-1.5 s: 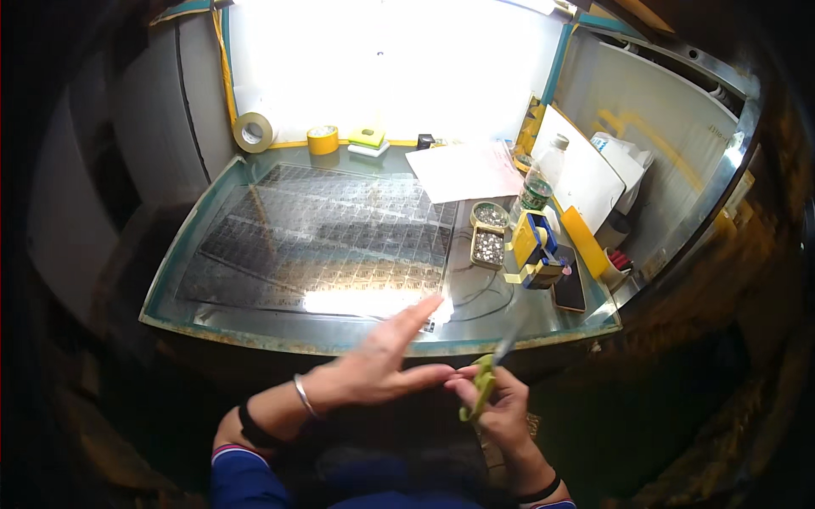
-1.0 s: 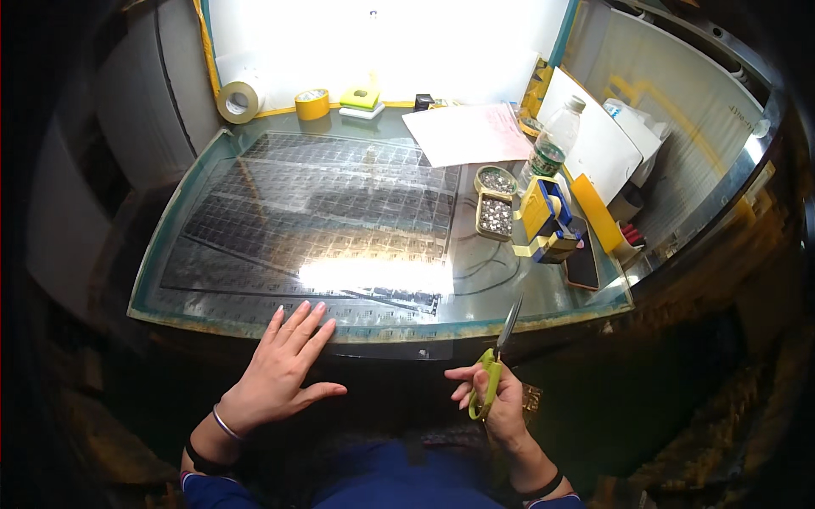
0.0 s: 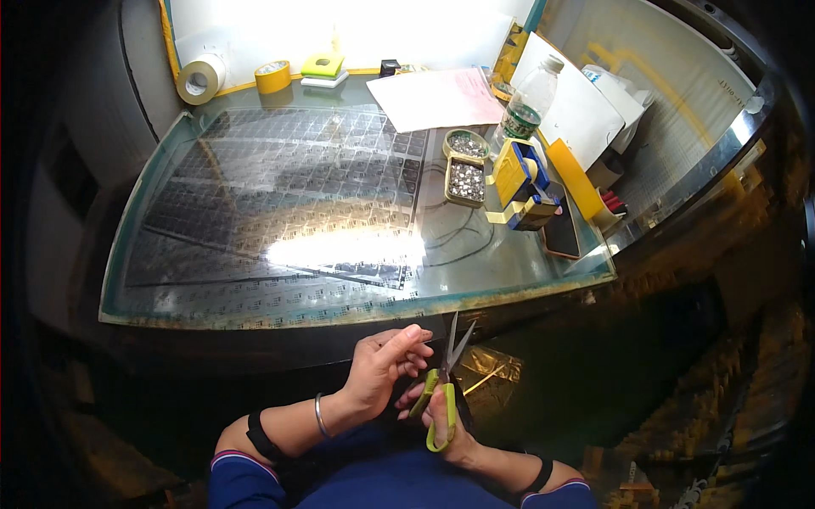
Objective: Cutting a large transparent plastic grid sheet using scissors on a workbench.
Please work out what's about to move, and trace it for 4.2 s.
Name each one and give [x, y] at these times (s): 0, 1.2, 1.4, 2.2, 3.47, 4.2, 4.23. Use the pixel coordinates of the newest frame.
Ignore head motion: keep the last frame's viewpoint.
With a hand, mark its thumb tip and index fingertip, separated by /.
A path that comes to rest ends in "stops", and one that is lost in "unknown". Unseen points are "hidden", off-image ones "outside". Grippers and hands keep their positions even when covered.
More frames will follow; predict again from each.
clear plastic sheet with small printed marks: [283, 237] [287, 242] [285, 243] [272, 240] [268, 252] stops
left hand: [413, 330]/[427, 337] [429, 337]/[431, 345] [427, 338]/[430, 347] [405, 353]/[409, 358] [409, 354]/[416, 357] [412, 358]/[419, 365] [412, 359]/[419, 366]
right hand: [438, 393]/[408, 395] [417, 377]/[399, 373] [417, 380]/[400, 375] [434, 389]/[429, 406] [419, 397]/[421, 408] [420, 402]/[428, 413] [420, 402]/[429, 414]

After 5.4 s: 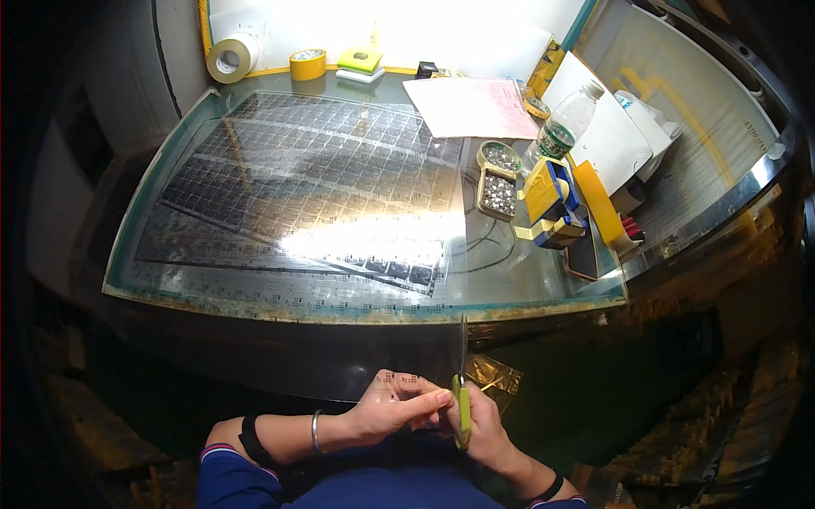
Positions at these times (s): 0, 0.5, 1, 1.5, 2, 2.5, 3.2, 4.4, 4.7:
green-handled scissors: [462, 382] [468, 378] [472, 373] [471, 372] [470, 372] [473, 365] [482, 359] [495, 342] [501, 333]
clear plastic sheet with small printed marks: [303, 265] [309, 276] [307, 269] [310, 270] [309, 273] [315, 281] [324, 291] [337, 297] [340, 299]
left hand: [445, 395]/[450, 406] [449, 408]/[450, 415] [443, 390]/[448, 401] [449, 399]/[450, 410] [450, 401]/[452, 412] [454, 414]/[454, 421] [455, 431]/[456, 437] [453, 453]/[452, 457] [452, 458]/[450, 463]
right hand: [444, 398]/[451, 406] [448, 390]/[455, 402] [454, 391]/[452, 398] [453, 388]/[453, 399] [450, 388]/[456, 403] [454, 378]/[461, 394] [461, 372]/[464, 389] [474, 352]/[474, 371] [481, 341]/[478, 359]

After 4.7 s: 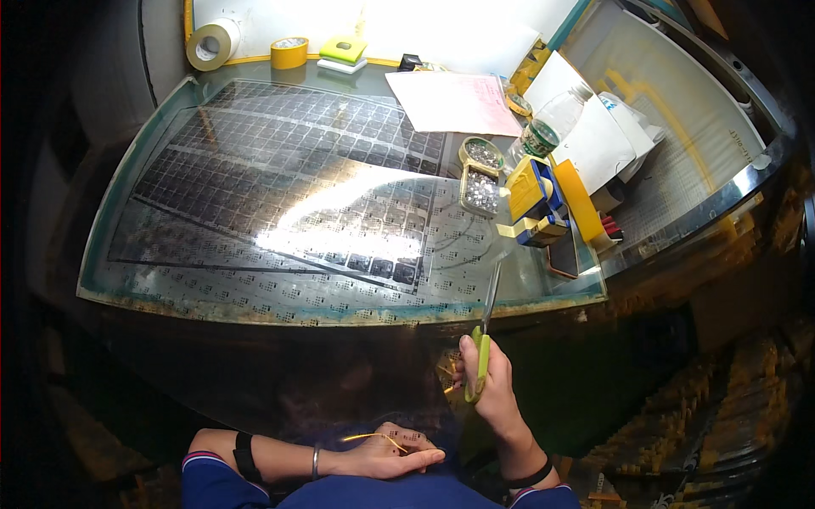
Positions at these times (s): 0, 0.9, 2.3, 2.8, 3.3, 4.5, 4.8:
green-handled scissors: [484, 331] [497, 315] [537, 282] [453, 334] [381, 369] [399, 384] [400, 394]
clear plastic sheet with small printed marks: [318, 298] [325, 301] [346, 301] [294, 282] [242, 268] [230, 251] [244, 252]
left hand: [440, 457]/[438, 461] [438, 463]/[435, 466] [436, 467]/[428, 468] [249, 455]/[247, 457] [160, 420]/[170, 435] [316, 337]/[341, 350] [324, 324]/[341, 334]
right hand: [465, 340]/[461, 357] [480, 323]/[473, 339] [521, 285]/[511, 307] [437, 342]/[428, 363] [363, 390]/[370, 401] [380, 404]/[375, 409] [398, 406]/[387, 429]

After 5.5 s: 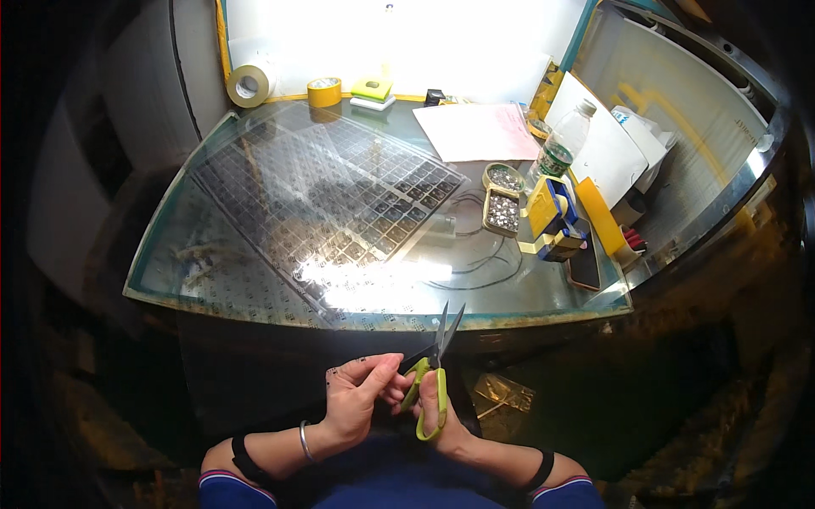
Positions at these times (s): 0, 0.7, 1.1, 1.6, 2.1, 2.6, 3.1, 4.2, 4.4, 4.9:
green-handled scissors: [437, 366] [436, 374] [436, 385] [436, 354] [457, 341] [477, 333] [555, 267] [457, 368] stops
clear plastic sheet with small printed marks: [303, 270] [299, 278] [288, 285] [225, 245] [248, 242] [297, 249] [285, 250] [307, 260] stops
left hand: [389, 361]/[400, 360] [384, 369]/[395, 371] [358, 377]/[370, 383] [145, 366]/[132, 350] [125, 374]/[112, 349] [129, 289]/[125, 248] [395, 352]/[408, 360] [443, 343]/[445, 353] [443, 344]/[446, 354] [446, 347]/[449, 359]
right hand: [428, 374]/[399, 387] [429, 388]/[405, 400] [427, 400]/[421, 417] [421, 376]/[418, 383] [438, 360]/[435, 367] [438, 361]/[448, 359] [514, 273]/[498, 279] [446, 371]/[420, 379] [448, 371]/[420, 379] [440, 377]/[420, 381]

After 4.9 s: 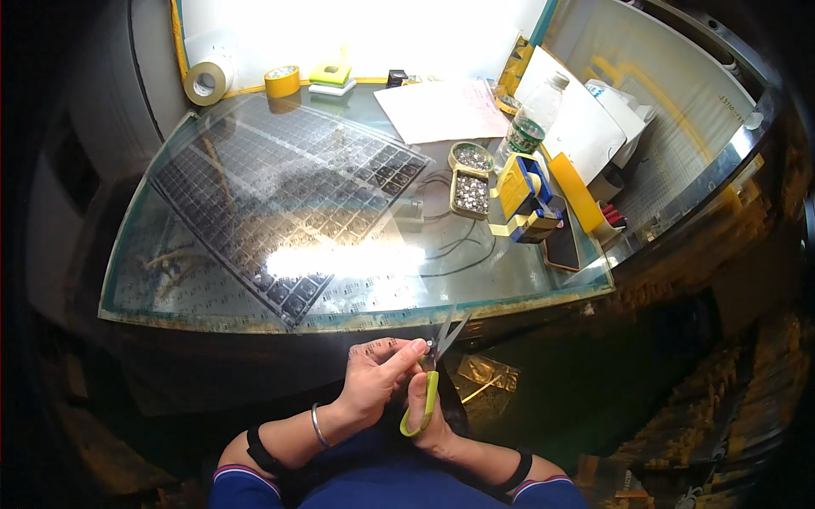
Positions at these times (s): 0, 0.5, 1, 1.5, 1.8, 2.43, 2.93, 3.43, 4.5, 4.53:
green-handled scissors: [432, 366] [445, 378] [496, 253] [480, 296] [448, 327] [394, 382] [416, 376] [416, 376] [483, 349] [489, 330]
clear plastic sheet with small printed marks: [270, 262] [275, 262] [276, 282] [290, 222] [286, 222] [246, 240] [278, 250] [283, 252] [213, 275] [205, 280]
left hand: [418, 343]/[423, 355] [401, 358]/[406, 359] [409, 430]/[418, 432] [255, 397]/[259, 404] [213, 361]/[218, 364] [322, 337]/[344, 353] [392, 345]/[398, 356] [395, 351]/[404, 354] [323, 372]/[336, 380] [309, 374]/[324, 383]
right hand: [414, 375]/[395, 378] [433, 393]/[421, 406] [444, 277]/[455, 274] [427, 322]/[436, 319] [401, 353]/[405, 351] [377, 399]/[365, 402] [404, 385]/[378, 387] [400, 385]/[380, 386] [467, 356]/[446, 348] [471, 341]/[454, 333]

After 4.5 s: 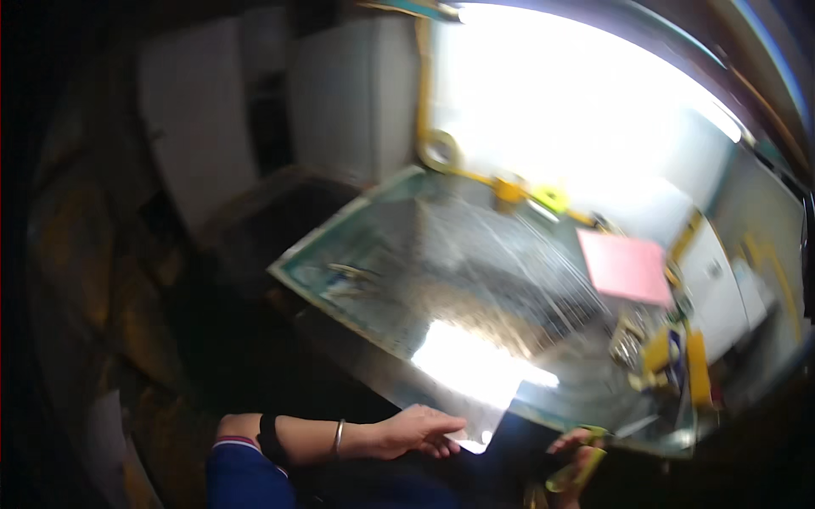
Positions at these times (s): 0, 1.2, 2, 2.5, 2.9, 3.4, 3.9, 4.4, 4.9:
green-handled scissors: [599, 445] hidden hidden [602, 381] stops
clear plastic sheet with small printed marks: [427, 321] [274, 232] [266, 218] hidden hidden hidden hidden hidden hidden
transparent sheet with black grid: [497, 277] [497, 277] [497, 277] [494, 294] [496, 289] stops
left hand: [456, 425]/[458, 437] [242, 296]/[236, 294] [282, 268]/[271, 255] [496, 420]/[515, 378] [498, 387]/[503, 383] [493, 391]/[497, 381] unknown
right hand: [584, 449]/[572, 441] [631, 401]/[631, 381] [616, 395]/[607, 383] [591, 379]/[589, 388] [593, 379]/[592, 393] unknown

